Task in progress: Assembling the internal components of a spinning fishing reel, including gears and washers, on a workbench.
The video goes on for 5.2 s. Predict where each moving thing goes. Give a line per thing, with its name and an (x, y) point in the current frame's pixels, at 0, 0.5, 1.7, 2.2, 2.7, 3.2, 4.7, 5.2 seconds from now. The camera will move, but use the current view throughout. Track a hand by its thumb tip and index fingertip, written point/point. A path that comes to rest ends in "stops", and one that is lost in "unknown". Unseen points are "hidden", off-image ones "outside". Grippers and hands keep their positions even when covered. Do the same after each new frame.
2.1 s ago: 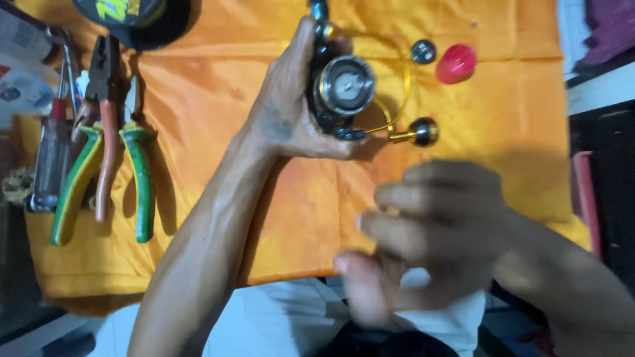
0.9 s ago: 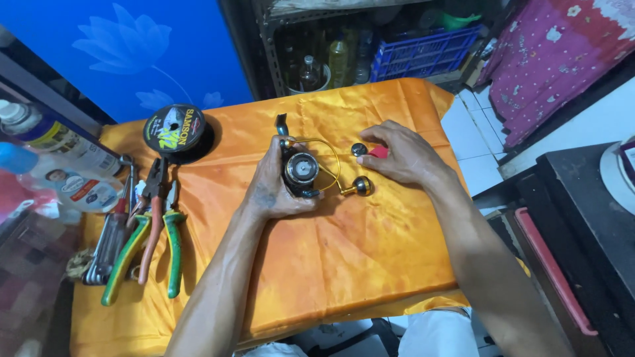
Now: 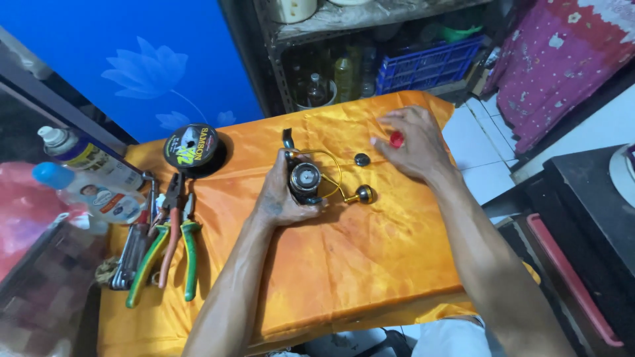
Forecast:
black and silver reel spool: (306, 178) (307, 174) (324, 176) (318, 165) (316, 164) (316, 163) (316, 165) (317, 168)
round black drag knob: (362, 160) (358, 158) (322, 175) (322, 162) (321, 162) (325, 159) (324, 163) (326, 165)
left hand: (329, 201)/(305, 155) (306, 165)/(301, 156) (340, 203)/(312, 162) (330, 179)/(298, 148) (329, 176)/(295, 146) (331, 177)/(295, 146) (332, 186)/(292, 140) (337, 187)/(289, 145)
right hand: (375, 143)/(378, 121) (359, 163)/(359, 140) (333, 177)/(324, 162) (332, 167)/(324, 152) (330, 162)/(329, 157) (336, 155)/(330, 148) (324, 179)/(328, 161) (333, 164)/(334, 153)

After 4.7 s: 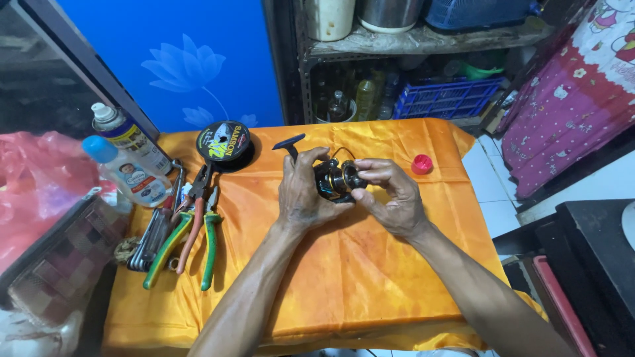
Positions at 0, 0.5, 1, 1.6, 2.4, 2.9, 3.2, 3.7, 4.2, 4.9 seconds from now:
black and gold spinning reel body: (328, 181) (329, 184) (328, 180) (306, 169) (320, 173) (324, 168) (328, 184) (334, 184) (324, 181) (325, 181)
black and silver reel spool: (345, 178) (347, 181) (346, 173) (312, 159) (331, 168) (332, 164) (348, 191) (355, 194) (376, 182) (386, 180)
round black drag knob: (355, 177) (356, 179) (370, 221) (368, 229) (364, 214) (362, 191) (383, 183) (390, 177) (397, 171) hidden
left hand: (357, 200)/(328, 151) (362, 201)/(323, 155) (359, 195)/(329, 155) (336, 183)/(301, 139) (329, 187)/(332, 159) (334, 181)/(329, 158) (342, 207)/(332, 179) (342, 212)/(344, 178) (337, 207)/(336, 173) (344, 201)/(341, 168)
right hand: (352, 192)/(359, 175) (362, 179)/(364, 169) (361, 175)/(358, 166) (361, 244)/(361, 219) (362, 222)/(357, 209) (361, 197)/(363, 183) (385, 182)/(373, 173) (344, 211)/(359, 189) (385, 176)/(390, 178) (388, 157)/(368, 193)

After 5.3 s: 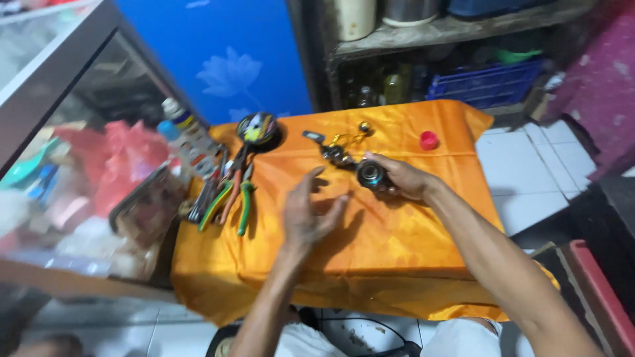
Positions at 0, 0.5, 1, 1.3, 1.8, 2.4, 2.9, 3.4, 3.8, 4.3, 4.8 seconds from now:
black and silver reel spool: (371, 175) (350, 177) (320, 192) (322, 184) (327, 184) (341, 195) (368, 194) (370, 196) (367, 198) (364, 194) (364, 193)
small crumpled beige rag: (187, 209) (187, 209) (187, 209) (187, 209) (172, 201) (405, 157) (396, 180) (387, 191) (383, 197) (368, 192) hidden
left hand: (341, 201)/(321, 164) (352, 193)/(337, 161) (323, 200)/(315, 192) (320, 197)/(308, 189) (344, 201)/(328, 193) (356, 208)/(342, 189) (374, 206)/(372, 183) (375, 214)/(374, 190) (376, 211)/(370, 193) (375, 207)/(365, 191) (364, 200)/(360, 187)
right hand: (365, 152)/(367, 184) (354, 162)/(358, 182) (302, 201)/(307, 191) (176, 215)/(193, 199) (177, 203)/(181, 195) (409, 163)/(410, 152) (407, 180)/(401, 170) (394, 195)/(386, 191) (380, 212)/(369, 198) (378, 210)/(363, 193) (376, 209)/(370, 199)

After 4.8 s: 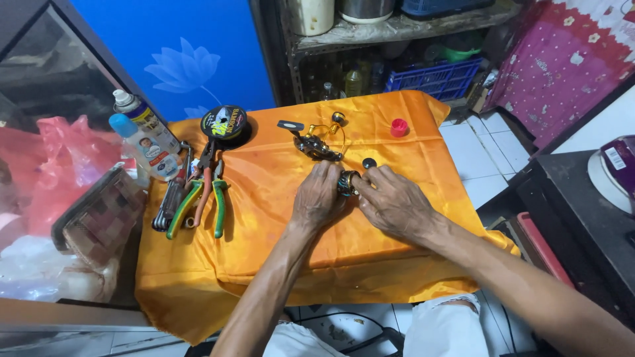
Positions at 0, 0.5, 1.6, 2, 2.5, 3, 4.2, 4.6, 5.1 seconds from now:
black and silver reel spool: (347, 183) (350, 184) (337, 182) (346, 180) (346, 200) (338, 191) (328, 177) (325, 184) (320, 179)
small crumpled beige rag: hidden hidden (344, 183) (350, 175) (347, 182) (344, 190) (343, 244) (363, 167) (353, 174)
left hand: (346, 190)/(343, 177) (346, 190)/(343, 178) (349, 178)/(344, 165) (357, 195)/(355, 164) (361, 205)/(344, 199) (355, 194)/(336, 187) (343, 169)/(338, 168) (350, 176)/(348, 156) (343, 178)/(347, 164)
right hand: (362, 197)/(355, 188) (364, 191)/(347, 178) (350, 193)/(342, 181) (354, 198)/(344, 176) (361, 210)/(341, 194) (343, 206)/(338, 183) (355, 236)/(342, 232) (376, 167)/(368, 163) (370, 176)/(363, 161)

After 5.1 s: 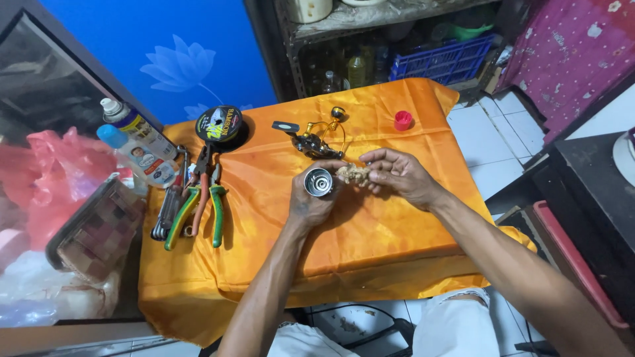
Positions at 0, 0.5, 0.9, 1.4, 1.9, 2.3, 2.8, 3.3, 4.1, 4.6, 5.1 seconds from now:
black and silver reel spool: (319, 182) (333, 190) (332, 187) (332, 188) (335, 189) stops
small crumpled beige rag: (353, 175) (356, 179) (364, 180) (347, 189) (337, 182) (342, 178) (347, 179) (353, 181) (353, 185) (353, 187) (346, 188)
left hand: (343, 180)/(346, 165) (349, 183)/(347, 178) (350, 186)/(339, 180) (357, 187)/(339, 180) (356, 192)/(343, 180) (355, 192)/(343, 181) (358, 195)/(342, 182) (357, 195)/(342, 182) (356, 192)/(342, 186) (363, 194)/(346, 186) (359, 187)/(344, 188)
right hand: (371, 176)/(364, 160) (348, 187)/(343, 170) (362, 184)/(353, 171) (355, 193)/(342, 183) (344, 194)/(343, 186) (341, 191)/(340, 187) (344, 194)/(331, 186) (357, 198)/(342, 186) (373, 202)/(344, 187) (368, 201)/(361, 181) (356, 192)/(356, 189)

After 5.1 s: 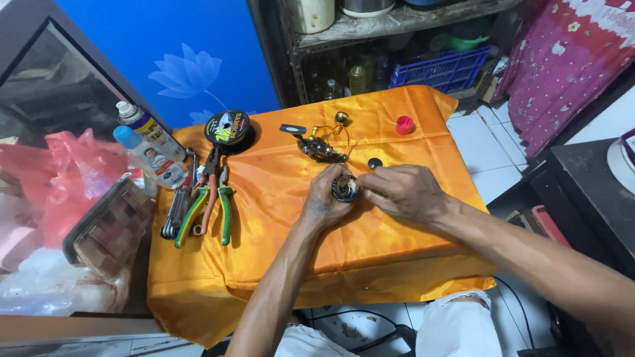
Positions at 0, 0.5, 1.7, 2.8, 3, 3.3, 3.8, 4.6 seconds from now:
left hand: (365, 186)/(350, 186) (361, 194)/(350, 183) (367, 185)/(349, 179) (355, 194)/(348, 181) (349, 187)/(346, 178) (353, 183)/(346, 176) (349, 178)/(343, 177) (349, 186)/(340, 178)
right hand: (363, 189)/(362, 187) (358, 193)/(349, 183) (235, 264)/(216, 250) (347, 204)/(344, 180) (342, 209)/(342, 180) (348, 205)/(341, 181) (341, 200)/(344, 183) (345, 191)/(360, 195)

